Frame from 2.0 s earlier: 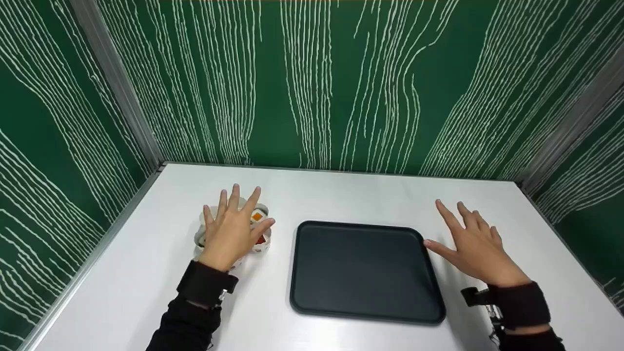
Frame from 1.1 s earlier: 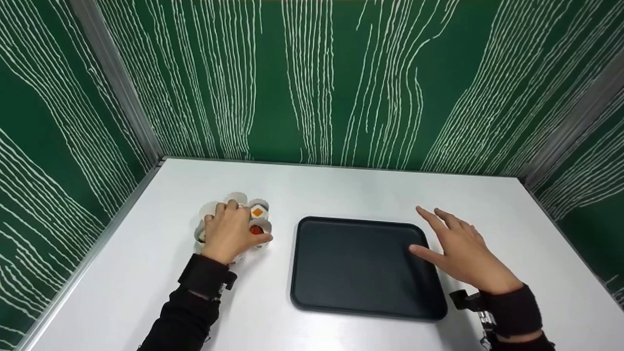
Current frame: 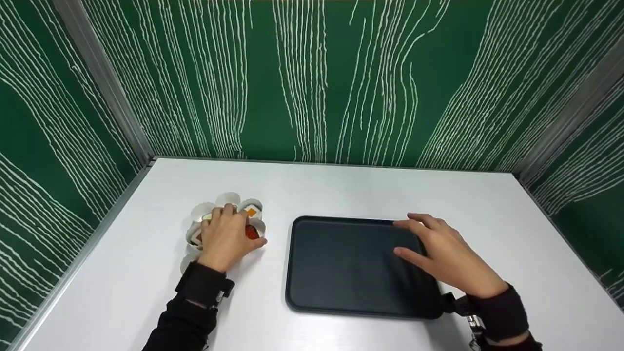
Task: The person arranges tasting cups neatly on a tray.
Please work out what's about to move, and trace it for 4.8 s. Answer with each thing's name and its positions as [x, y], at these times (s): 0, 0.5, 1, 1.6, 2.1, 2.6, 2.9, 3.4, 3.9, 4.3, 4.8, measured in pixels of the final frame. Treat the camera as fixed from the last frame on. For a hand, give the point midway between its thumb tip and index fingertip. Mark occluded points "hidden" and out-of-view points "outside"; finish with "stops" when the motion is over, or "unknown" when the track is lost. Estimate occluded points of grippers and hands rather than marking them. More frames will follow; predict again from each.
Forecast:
paper cup with red roe sushi: [253, 232] [253, 232] [258, 233] [266, 234] [268, 238] [270, 239] [270, 237] [272, 233] [286, 235] [300, 244] [316, 258]
left hand: [269, 230] [267, 224] [273, 230] [283, 231] [282, 239] [285, 240] [285, 236] [289, 230] [304, 231] [317, 240] [335, 254]
right hand: [407, 235] [409, 234] [409, 236] [411, 236] [410, 238] [409, 239] [408, 239] [407, 239] [404, 238] [397, 240] [377, 251]

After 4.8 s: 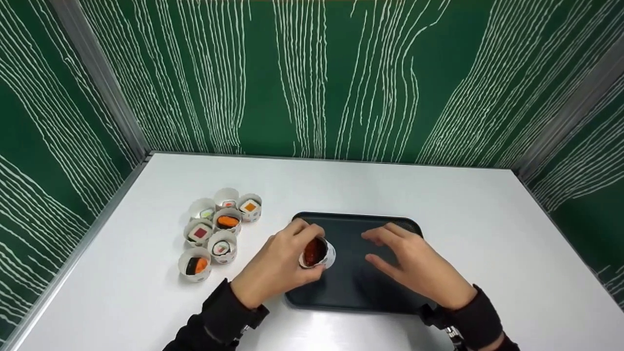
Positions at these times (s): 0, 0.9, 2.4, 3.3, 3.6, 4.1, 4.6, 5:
paper cup with red roe sushi: [317, 253] [332, 265] [349, 256] [352, 258] [352, 258] [353, 261] [347, 259] [332, 241]
left hand: [336, 250] [355, 264] [348, 257] [352, 261] [353, 262] [355, 265] [331, 237] [299, 209]
right hand: [378, 246] [358, 263] [358, 258] [361, 259] [361, 258] [360, 262] [359, 257] [347, 238]

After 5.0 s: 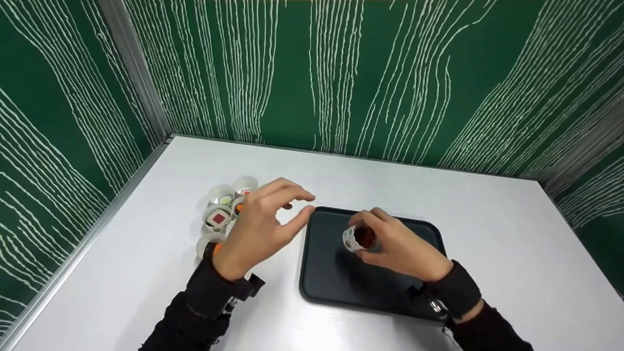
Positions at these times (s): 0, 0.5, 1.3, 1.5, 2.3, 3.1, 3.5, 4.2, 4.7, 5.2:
paper cup with red roe sushi: [360, 239] [336, 222] [324, 216] stops
left hand: [326, 204] [307, 189] [306, 190] [307, 190] [309, 192] [312, 195] [312, 197] [316, 204] [318, 210] [293, 191]
right hand: [367, 237] [345, 220] [331, 211] [330, 212] [327, 210] [345, 204] [359, 209] [392, 236] [403, 255] [405, 265]

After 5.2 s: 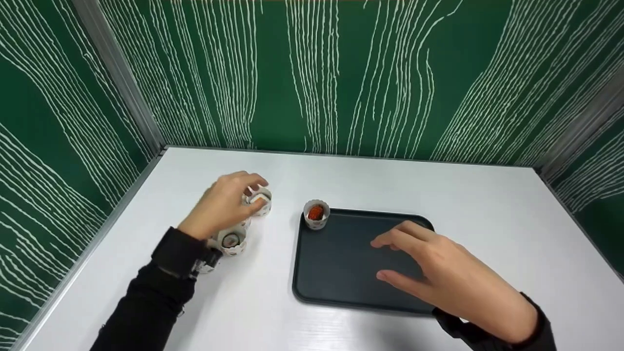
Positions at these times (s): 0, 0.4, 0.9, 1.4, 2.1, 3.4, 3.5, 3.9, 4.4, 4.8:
paper cup with green-centered sushi roll: [210, 202] [210, 202] [210, 202] [215, 201] [209, 200] [206, 190] [206, 190] [217, 193] [241, 202] [265, 213]
left hand: [280, 193] [253, 180] [237, 191] [235, 193] [227, 192] [225, 187] [226, 186] [237, 189] [261, 198] [287, 209]

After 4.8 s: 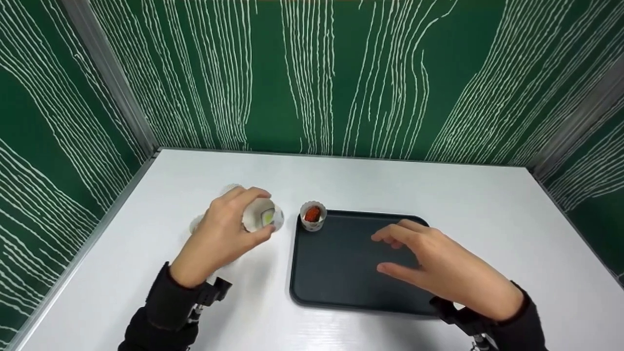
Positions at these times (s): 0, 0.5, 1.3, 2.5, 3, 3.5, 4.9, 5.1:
paper cup with green-centered sushi roll: [262, 216] [291, 223] [320, 244] [344, 261] [347, 257] [348, 250] [361, 245] [362, 245]
left hand: [284, 211] [313, 217] [341, 239] [366, 257] [361, 254] [358, 245] [359, 249] [359, 250]
right hand: [388, 254] [389, 251] [386, 247] [373, 259] [373, 254] [373, 249] stops

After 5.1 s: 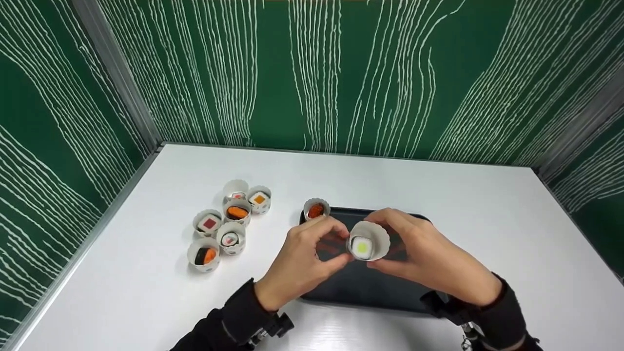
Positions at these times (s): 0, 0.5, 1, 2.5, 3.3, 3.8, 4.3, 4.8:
paper cup with green-centered sushi roll: [368, 242] [372, 246] [376, 249] [364, 223] [347, 215] stops
left hand: [364, 247] [366, 251] [373, 256] [321, 212] [304, 201] stops
right hand: [378, 243] [378, 246] [379, 249] [370, 224] [358, 215] [355, 220] [351, 218] [352, 213]

